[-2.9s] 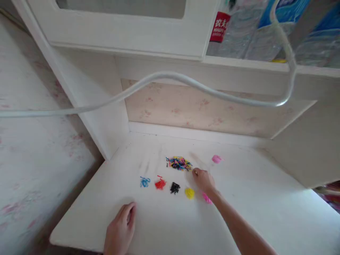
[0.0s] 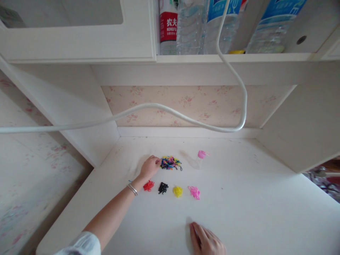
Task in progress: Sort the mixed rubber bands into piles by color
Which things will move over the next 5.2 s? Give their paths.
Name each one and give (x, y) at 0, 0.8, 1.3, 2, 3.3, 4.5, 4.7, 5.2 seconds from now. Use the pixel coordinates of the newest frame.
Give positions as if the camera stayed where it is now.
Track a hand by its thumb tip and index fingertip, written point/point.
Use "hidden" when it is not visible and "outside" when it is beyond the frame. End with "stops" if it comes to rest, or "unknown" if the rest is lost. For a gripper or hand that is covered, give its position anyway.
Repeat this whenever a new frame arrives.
yellow rubber band: (160, 162) (176, 191) hidden hidden hidden hidden hidden hidden
black rubber band: (181, 169) (181, 169) (181, 169) (181, 170) (173, 189) hidden hidden hidden
black rubber band: (156, 166) (156, 166) (156, 166) (156, 166) (156, 166) (153, 164) (156, 172) (161, 189)
left hand: (160, 161)/(161, 163) (175, 190)/(175, 196) (145, 190)/(146, 189) (124, 206)/(127, 203) (129, 205)/(132, 202) (152, 165)/(152, 168) (153, 176)/(154, 178) (158, 193)/(160, 196)
right hand: (193, 230)/(190, 227) (193, 229)/(190, 226) (192, 226)/(190, 226) (180, 171)/(182, 171) (173, 190)/(172, 194) (194, 214)/(192, 215) stops

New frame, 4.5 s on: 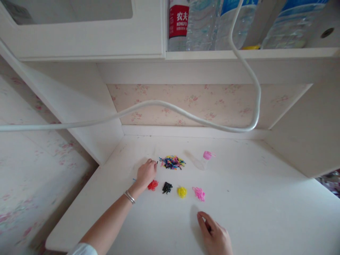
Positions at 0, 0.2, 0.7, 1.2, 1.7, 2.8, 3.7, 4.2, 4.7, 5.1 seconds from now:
black rubber band: (157, 163) (160, 172) (165, 189) hidden hidden hidden hidden hidden hidden hidden
black rubber band: hidden hidden hidden hidden (180, 166) (166, 187) hidden hidden hidden hidden
pink rubber band: hidden hidden hidden hidden hidden hidden (160, 165) (161, 166) (158, 165) (195, 198)
left hand: (156, 165)/(156, 167) (158, 175)/(159, 177) (163, 193)/(164, 196) (154, 200)/(156, 201) (136, 209)/(138, 206) (137, 208)/(140, 205) (143, 199)/(146, 198) (160, 167)/(160, 168) (159, 165)/(159, 168) (192, 200)/(194, 204)
right hand: (200, 216)/(197, 216) (199, 217)/(197, 216) (199, 218)/(196, 217) (198, 210)/(196, 212) (182, 171)/(181, 169) (169, 190)/(167, 192) (193, 214)/(190, 211) (204, 219)/(201, 216) stops

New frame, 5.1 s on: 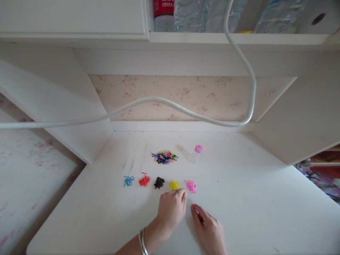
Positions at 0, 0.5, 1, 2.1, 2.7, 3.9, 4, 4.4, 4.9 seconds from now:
pink rubber band: hidden hidden hidden (169, 161) (177, 167) hidden hidden hidden hidden
left hand: (184, 193)/(185, 197) (178, 197)/(181, 199) (126, 210)/(128, 205) (126, 213)/(130, 208) (128, 214)/(131, 209) (164, 170)/(164, 171) (166, 166)/(164, 167) (165, 162)/(163, 164) (162, 159)/(161, 164)
right hand: (194, 210)/(190, 208) (194, 211)/(190, 209) (188, 204)/(185, 207) (171, 163)/(171, 163) (179, 168)/(178, 170) (208, 200)/(204, 198) stops

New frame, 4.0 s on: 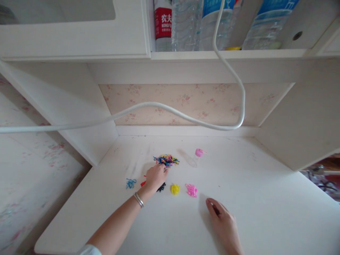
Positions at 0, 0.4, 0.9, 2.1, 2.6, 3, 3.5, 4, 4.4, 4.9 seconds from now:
pink rubber band: hidden (167, 165) (163, 163) (191, 188) hidden hidden hidden hidden hidden hidden
blue rubber band: hidden hidden hidden hidden hidden hidden (159, 167) (159, 169) (142, 175) (129, 183)
left hand: (167, 169)/(165, 170) (167, 165)/(165, 167) (164, 162)/(162, 167) (189, 192)/(191, 195) (152, 203)/(156, 202) (133, 207)/(137, 205) (133, 207)/(138, 206) (135, 208)/(138, 209) stops
right hand: (208, 203)/(206, 201) (208, 201)/(205, 201) (208, 201)/(205, 201) (208, 201)/(204, 201) (206, 200)/(204, 200) (169, 177)/(168, 178) (160, 168)/(161, 172) (159, 170)/(158, 172) (143, 177)/(142, 179) (135, 183)/(134, 189)

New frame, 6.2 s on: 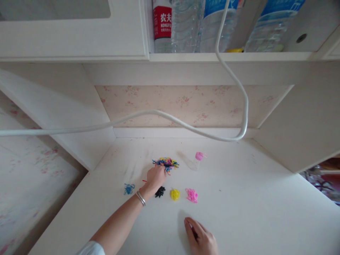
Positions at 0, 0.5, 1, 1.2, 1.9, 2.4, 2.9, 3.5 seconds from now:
blue rubber band: hidden (165, 169) (154, 168) (136, 176) hidden hidden hidden hidden
left hand: (165, 170)/(164, 172) (164, 171)/(164, 174) (153, 169)/(154, 169) (135, 179)/(136, 179) (116, 205)/(118, 202) (113, 211)/(116, 209) stops
right hand: (188, 223)/(184, 220) (187, 222)/(183, 221) (187, 224)/(184, 222) (185, 226)/(184, 223) (184, 201)/(184, 200) (171, 170)/(169, 170) (170, 170)/(170, 172) (168, 168)/(170, 171)

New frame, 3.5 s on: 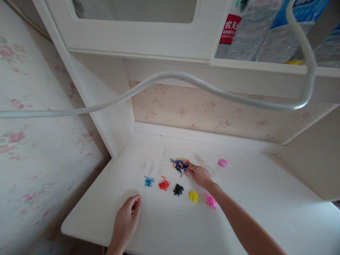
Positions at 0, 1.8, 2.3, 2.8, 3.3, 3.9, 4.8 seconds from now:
blue rubber band: hidden hidden hidden (185, 167) (181, 165) (173, 165) hidden
left hand: (140, 201)/(141, 198) (181, 184)/(181, 185) (185, 171)/(184, 174) (185, 169)/(184, 171) (181, 165)/(180, 168) (173, 165)/(172, 167) (142, 189)/(143, 186)

